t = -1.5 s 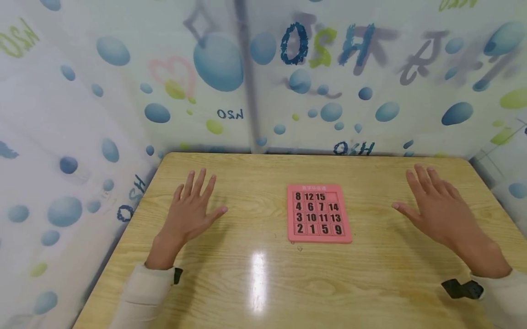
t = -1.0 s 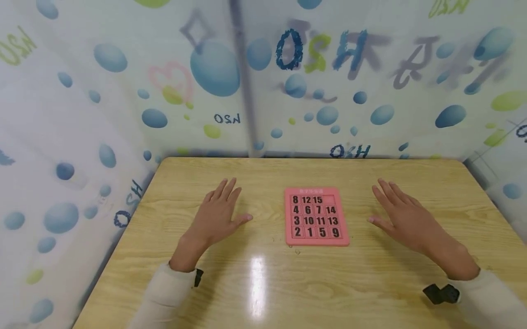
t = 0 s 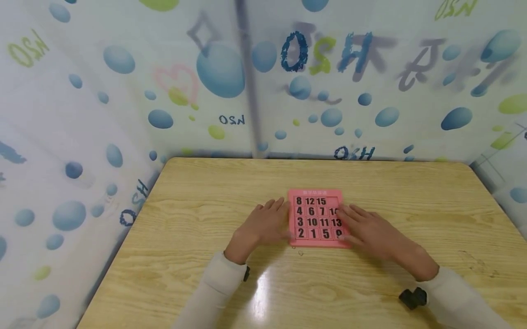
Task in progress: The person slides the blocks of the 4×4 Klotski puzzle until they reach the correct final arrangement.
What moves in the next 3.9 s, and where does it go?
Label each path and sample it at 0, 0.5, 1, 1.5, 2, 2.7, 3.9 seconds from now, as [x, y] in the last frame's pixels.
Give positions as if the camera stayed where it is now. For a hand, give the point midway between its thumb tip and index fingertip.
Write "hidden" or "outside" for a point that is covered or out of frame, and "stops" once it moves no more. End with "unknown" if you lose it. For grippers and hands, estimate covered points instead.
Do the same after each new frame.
pink number 14 tile: [334, 212] [334, 212] [334, 210] [334, 206] [333, 202] stops

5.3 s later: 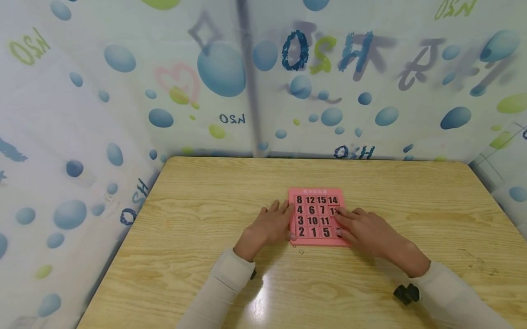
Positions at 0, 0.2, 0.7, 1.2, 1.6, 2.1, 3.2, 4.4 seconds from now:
pink number 9 tile: [339, 233] [339, 233] [339, 233] [339, 233] [340, 233] [339, 232] [337, 224] [337, 221]
right hand: [332, 224] [331, 224] [334, 224] [338, 233] [336, 240] [335, 243] [333, 234] [325, 240]

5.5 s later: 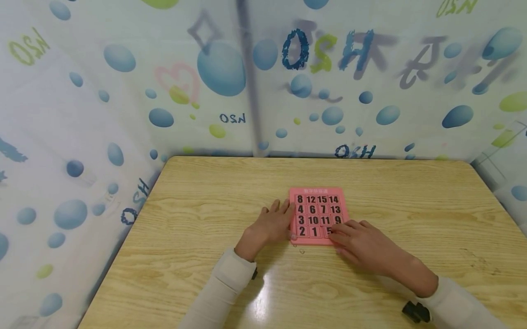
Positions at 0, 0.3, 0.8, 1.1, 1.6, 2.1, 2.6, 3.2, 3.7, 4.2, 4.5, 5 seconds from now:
pink number 1 tile: [315, 232] [315, 232] [315, 232] [315, 232] [315, 232] [315, 232] [315, 232] [320, 232] [324, 232] [326, 232] [326, 232] [320, 232]
right hand: [328, 244] [330, 244] [332, 243] [334, 243] [337, 243] [320, 241] [310, 245] [315, 244] [320, 244] [322, 244] [321, 244] [314, 245]

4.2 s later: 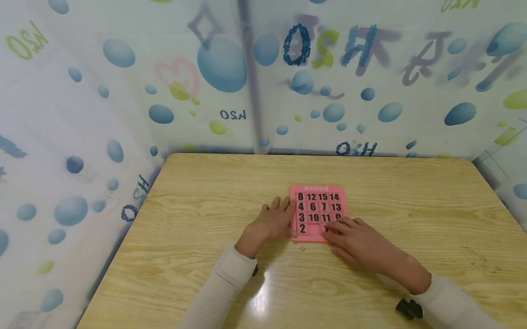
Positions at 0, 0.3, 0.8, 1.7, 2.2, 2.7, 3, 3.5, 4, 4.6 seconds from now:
pink number 5 tile: hidden hidden hidden hidden [341, 230] [338, 230] [334, 230] [329, 230] stops
pink number 1 tile: [327, 229] [327, 230] [320, 230] [316, 230] stops
right hand: [322, 242] [321, 242] [314, 243] [313, 241] [338, 235] [336, 239] [333, 239] [327, 240] [328, 234] [333, 229]

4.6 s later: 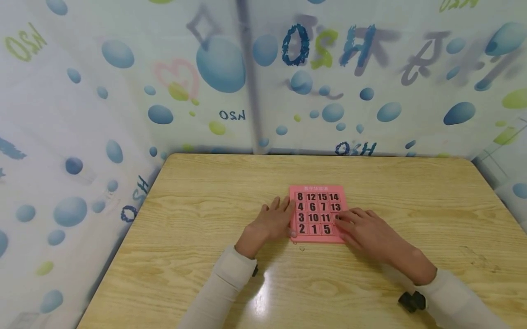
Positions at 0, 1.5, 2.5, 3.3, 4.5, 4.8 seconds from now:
pink number 13 tile: [336, 207] [336, 207] [336, 209] [337, 218] stops
pink number 9 tile: [338, 219] [340, 230] stops
right hand: [332, 229] [334, 231] [328, 219] [331, 228] [326, 208] [327, 211]

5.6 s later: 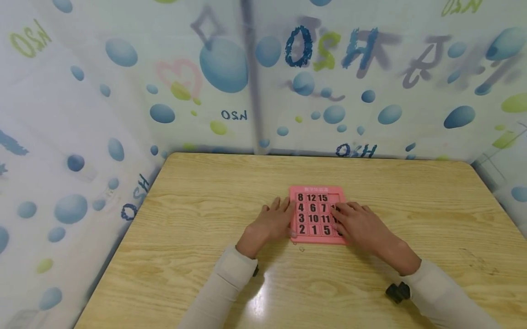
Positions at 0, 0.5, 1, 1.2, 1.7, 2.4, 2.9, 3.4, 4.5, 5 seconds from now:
pink number 12 tile: [311, 198] [311, 198] [311, 198] [312, 198] [314, 198] [321, 198] [323, 198] hidden hidden hidden
pink number 8 tile: [300, 197] [300, 197] [300, 197] [300, 197] [300, 197] [300, 197] [300, 197] [300, 197] [306, 197] [312, 197]
right hand: [327, 218] [324, 211] [309, 209] [310, 210] [313, 209] [319, 209] [323, 209] [305, 207] [300, 209] [306, 208]

